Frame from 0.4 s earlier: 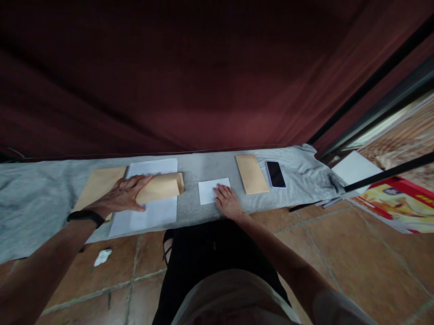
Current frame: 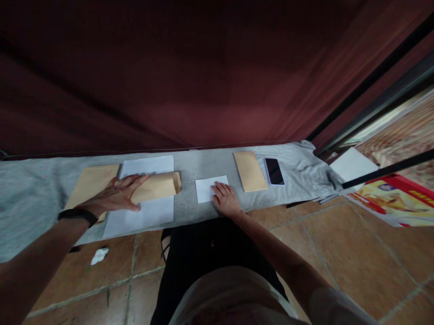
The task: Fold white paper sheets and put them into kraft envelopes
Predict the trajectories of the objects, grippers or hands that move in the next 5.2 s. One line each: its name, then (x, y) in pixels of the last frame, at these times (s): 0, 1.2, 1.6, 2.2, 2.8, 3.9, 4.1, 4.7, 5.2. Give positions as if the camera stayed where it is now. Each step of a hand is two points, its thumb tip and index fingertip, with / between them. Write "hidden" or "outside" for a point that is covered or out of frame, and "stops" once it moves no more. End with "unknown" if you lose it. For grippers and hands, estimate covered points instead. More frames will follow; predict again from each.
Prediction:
kraft envelope: (147, 188) (147, 189) (147, 189) (147, 189) (147, 189) (149, 188) (149, 188) (153, 186) (174, 196)
folded white paper: (212, 189) (212, 189) (212, 186) (216, 190) (217, 194) (221, 196) (221, 195) (221, 195) (222, 185)
left hand: (141, 202)/(146, 177) (209, 205)/(206, 194) (203, 201)/(211, 194) (201, 182)/(198, 184) (204, 192)/(199, 180) (161, 207)/(162, 175) (161, 205)/(165, 174) (164, 201)/(167, 171) (185, 210)/(183, 177)
right hand: (214, 197)/(211, 188) (221, 197)/(222, 186) (220, 199)/(221, 187) (229, 180)/(228, 184) (214, 199)/(213, 187) (232, 192)/(230, 191) (232, 192)/(230, 190) (232, 192)/(230, 190) (235, 187)/(233, 185)

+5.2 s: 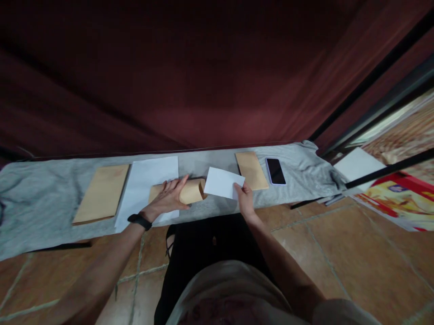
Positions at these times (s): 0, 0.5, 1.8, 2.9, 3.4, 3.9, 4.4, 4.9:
kraft envelope: (178, 193) (181, 194) (206, 187) (211, 187) (211, 186) (220, 175) (216, 176) (217, 178)
folded white paper: (224, 183) (221, 194) (228, 185) (231, 186) (232, 189) hidden hidden hidden
left hand: (189, 208)/(187, 176) (192, 208)/(190, 178) (212, 202)/(211, 171) (217, 203)/(218, 172) (216, 201)/(220, 173) (212, 192)/(204, 186) (221, 198)/(219, 194) (217, 193)/(215, 191)
right hand: (236, 186)/(234, 184) (232, 190)/(230, 192) (228, 191)/(223, 195) (231, 191)/(231, 198) (232, 192)/(235, 187) (232, 188)/(233, 189) (227, 193)/(228, 193) (228, 192)/(228, 193)

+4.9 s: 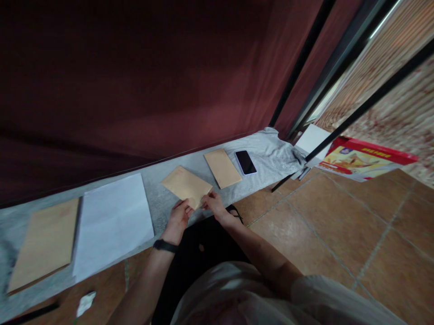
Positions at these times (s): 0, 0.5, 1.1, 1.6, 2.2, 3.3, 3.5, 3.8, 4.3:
left hand: (191, 200)/(189, 199) (192, 201)/(190, 198) (186, 201)/(184, 198) (180, 191)/(176, 186) (188, 178)/(188, 169) (192, 213)/(195, 205) (191, 209)/(194, 203) (191, 214)/(195, 205) (194, 220)/(191, 207)
right hand: (202, 197)/(203, 197) (202, 197)/(203, 197) (211, 195)/(208, 189) (199, 207)/(193, 198) (199, 206)/(194, 201) (205, 201)/(200, 201) (205, 199)/(200, 198) (196, 219)/(192, 209) (204, 211)/(199, 202)

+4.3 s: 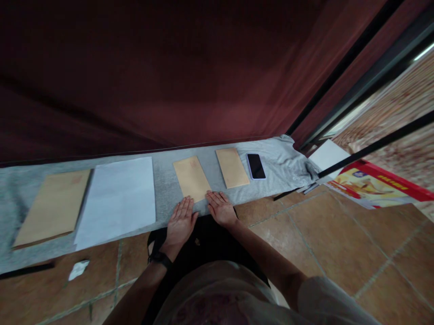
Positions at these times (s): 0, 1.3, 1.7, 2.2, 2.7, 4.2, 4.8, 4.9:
kraft envelope: (193, 180) (203, 177) (201, 180) (200, 179) (201, 184) (201, 178) stops
right hand: (208, 207)/(204, 197) (203, 193)/(203, 198) (207, 199)/(202, 204) (206, 210)/(205, 197) (206, 210)/(205, 194) (202, 195)/(199, 185) (196, 166)/(197, 158) (195, 172)/(194, 163)

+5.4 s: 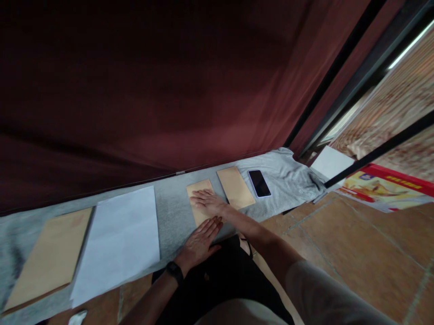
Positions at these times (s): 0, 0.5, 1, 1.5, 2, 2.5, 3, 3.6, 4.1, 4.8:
left hand: (220, 247)/(223, 225) (219, 245)/(224, 224) (219, 246)/(220, 226) (205, 245)/(208, 229) (218, 209)/(216, 197) (215, 195)/(213, 185) (216, 236)/(217, 219) (207, 243)/(209, 229) (211, 229)/(214, 226) (203, 225)/(204, 226)
right hand: (197, 206)/(192, 201) (196, 194)/(196, 185) (213, 233)/(213, 217) (222, 239)/(219, 222) (221, 240)/(218, 221) (221, 241)/(219, 221) (222, 240)/(218, 222) (224, 236)/(220, 223) (224, 215)/(221, 211) (218, 229)/(211, 217)

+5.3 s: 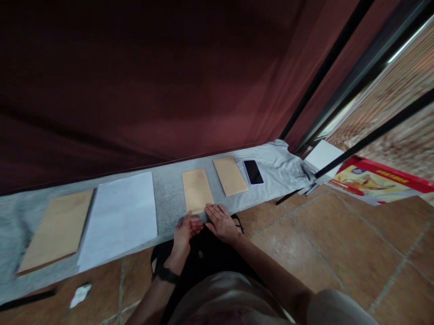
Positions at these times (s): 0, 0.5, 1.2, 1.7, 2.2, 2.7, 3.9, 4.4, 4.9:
kraft envelope: (197, 190) (198, 190) (198, 187) (215, 185) (227, 171) (231, 174) (229, 174) stops
left hand: (191, 213)/(199, 218) (206, 224)/(201, 215) (196, 205)/(190, 193) (214, 205)/(210, 203) (224, 192)/(219, 191) (228, 188)/(225, 189) (228, 196)/(229, 191) (227, 197)/(231, 193) (195, 213)/(188, 201)
right hand: (206, 224)/(204, 210) (215, 217)/(212, 206) (202, 215)/(202, 202) (220, 197)/(221, 206) (240, 186)/(238, 194) (246, 188)/(245, 192) stops

